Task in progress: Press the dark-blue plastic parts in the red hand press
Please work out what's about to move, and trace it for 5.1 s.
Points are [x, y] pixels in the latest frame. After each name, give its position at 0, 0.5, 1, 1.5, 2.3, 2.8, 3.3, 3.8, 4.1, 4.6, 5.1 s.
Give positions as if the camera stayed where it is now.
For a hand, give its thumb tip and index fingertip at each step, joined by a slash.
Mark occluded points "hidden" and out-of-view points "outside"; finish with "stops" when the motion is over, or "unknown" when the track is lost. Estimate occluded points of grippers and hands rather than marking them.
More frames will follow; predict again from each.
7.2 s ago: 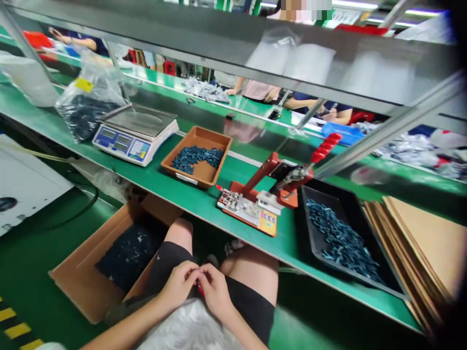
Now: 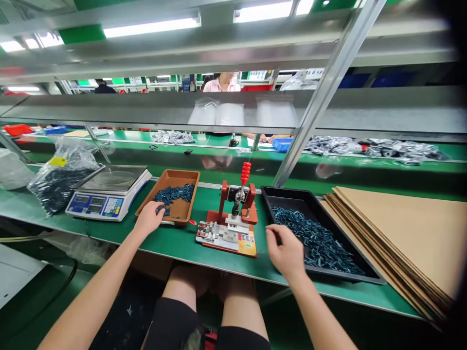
red ribbed press lever: [245, 173] [245, 173] [245, 173] [245, 173] [245, 173] [245, 173] [245, 173] [245, 173] [245, 173] [252, 195] [255, 166]
thin dark-blue plastic part: [271, 230] [253, 235] [251, 235] [250, 234] hidden hidden hidden hidden hidden hidden hidden
flat dark-blue plastic part: [163, 207] [164, 205] [210, 225] hidden hidden hidden hidden hidden hidden hidden hidden
left hand: [163, 210]/[163, 207] [165, 206]/[163, 204] [207, 225]/[207, 222] [228, 229]/[227, 233] [227, 239]/[228, 234] [228, 239]/[228, 235] [207, 215]/[205, 207] [224, 216]/[222, 202] [217, 204]/[215, 197] [268, 189]/[270, 182] [266, 171]/[263, 151]
right hand: [270, 230]/[266, 228] [254, 233]/[253, 233] [252, 235]/[251, 235] [252, 235]/[251, 235] [233, 232]/[230, 226] [235, 233]/[228, 227] [235, 233]/[228, 225] [238, 233]/[232, 224] [237, 233]/[234, 227] [236, 233]/[232, 227] [238, 230]/[233, 226]

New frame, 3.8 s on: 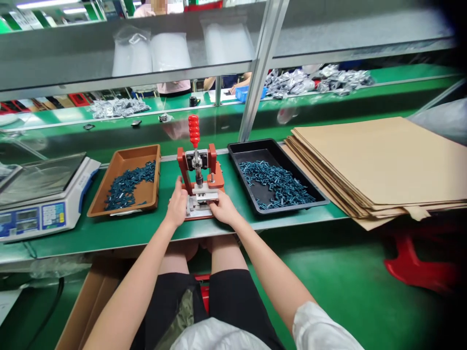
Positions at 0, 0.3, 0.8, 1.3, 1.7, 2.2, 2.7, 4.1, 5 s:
red ribbed press lever: [194, 130] [194, 130] [201, 161] [203, 121] [194, 132] stops
small red toggle clamp handle: hidden hidden hidden hidden [181, 200] [167, 200] [164, 204] [160, 203] [160, 203]
thin dark-blue plastic part: hidden hidden hidden hidden hidden hidden hidden [258, 195] [224, 198]
left hand: [189, 190]/[186, 176] [179, 180]/[178, 172] [215, 148]/[219, 138] [216, 125]/[208, 97] [186, 196]/[183, 187] [164, 193]/[171, 190] [170, 205]/[161, 198] [138, 190]/[128, 200] [121, 188]/[121, 181]
right hand: [210, 201]/[202, 194] [209, 200]/[205, 196] [208, 202]/[203, 196] [210, 198]/[204, 195] [207, 202]/[200, 193] [205, 202]/[200, 196] [210, 201]/[205, 200] [256, 185]/[258, 181] [226, 198]/[223, 201]

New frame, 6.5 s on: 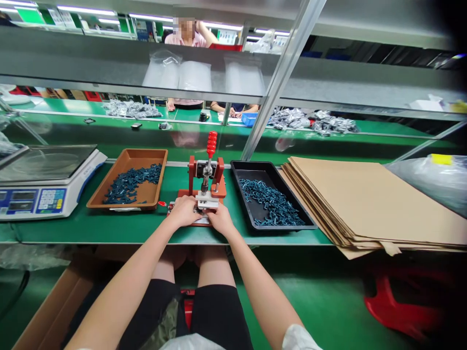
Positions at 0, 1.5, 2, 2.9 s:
red ribbed press lever: [212, 145] [212, 145] [220, 188] [211, 144]
small red toggle clamp handle: [162, 204] hidden hidden [180, 204]
left hand: [201, 215]/[201, 206] [199, 158]/[190, 140] [226, 187]/[225, 183] [181, 201]/[183, 197]

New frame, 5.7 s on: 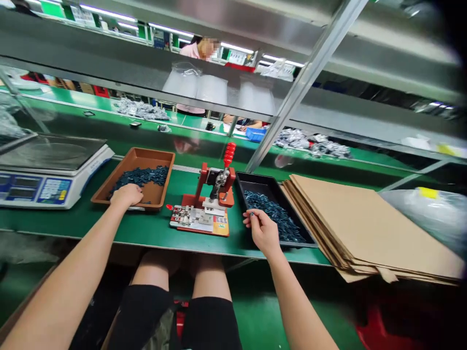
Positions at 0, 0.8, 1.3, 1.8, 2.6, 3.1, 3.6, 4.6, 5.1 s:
red ribbed press lever: [229, 154] [229, 154] [229, 154] [229, 154] [229, 154] [229, 154] [233, 198] [230, 154] [230, 154]
small red toggle clamp handle: [169, 207] [169, 207] [169, 207] [169, 207] hidden hidden hidden [183, 211] [169, 210]
thin dark-blue plastic part: [250, 214] [231, 219] [230, 217] hidden hidden hidden hidden hidden hidden
right hand: [249, 215]/[244, 213] [233, 221]/[229, 219] [232, 218]/[228, 216] [214, 218]/[212, 217] [210, 216]/[206, 210] [212, 215]/[209, 210] [211, 217]/[208, 215] [209, 220]/[209, 215] [207, 215]/[205, 216]

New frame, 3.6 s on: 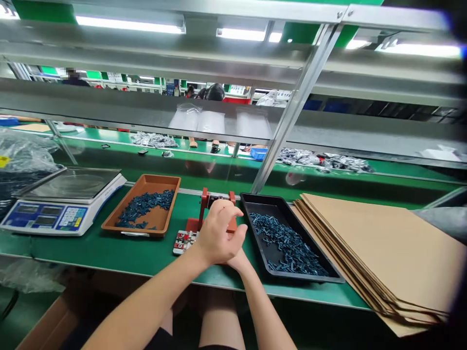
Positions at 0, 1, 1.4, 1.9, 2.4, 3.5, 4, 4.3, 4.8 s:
red ribbed press lever: [231, 225] [227, 181] stops
small red toggle clamp handle: hidden [187, 237] [173, 236] [174, 231] stops
thin dark-blue plastic part: hidden hidden hidden hidden [270, 239] [260, 234] [236, 243] [234, 243] [232, 243]
flat dark-blue plastic part: hidden hidden hidden hidden hidden hidden [160, 212] [205, 237] hidden
left hand: [245, 219]/[247, 211] [192, 234]/[193, 231] [174, 225]/[184, 227] [169, 308]/[179, 301] [103, 326]/[105, 317] unknown
right hand: [216, 244]/[212, 242] [215, 248]/[215, 242] [212, 242]/[211, 243] [178, 312]/[169, 313] [267, 242]/[266, 237] [260, 239]/[256, 233] [237, 246]/[235, 243] [234, 246]/[233, 244] [235, 247]/[232, 241]

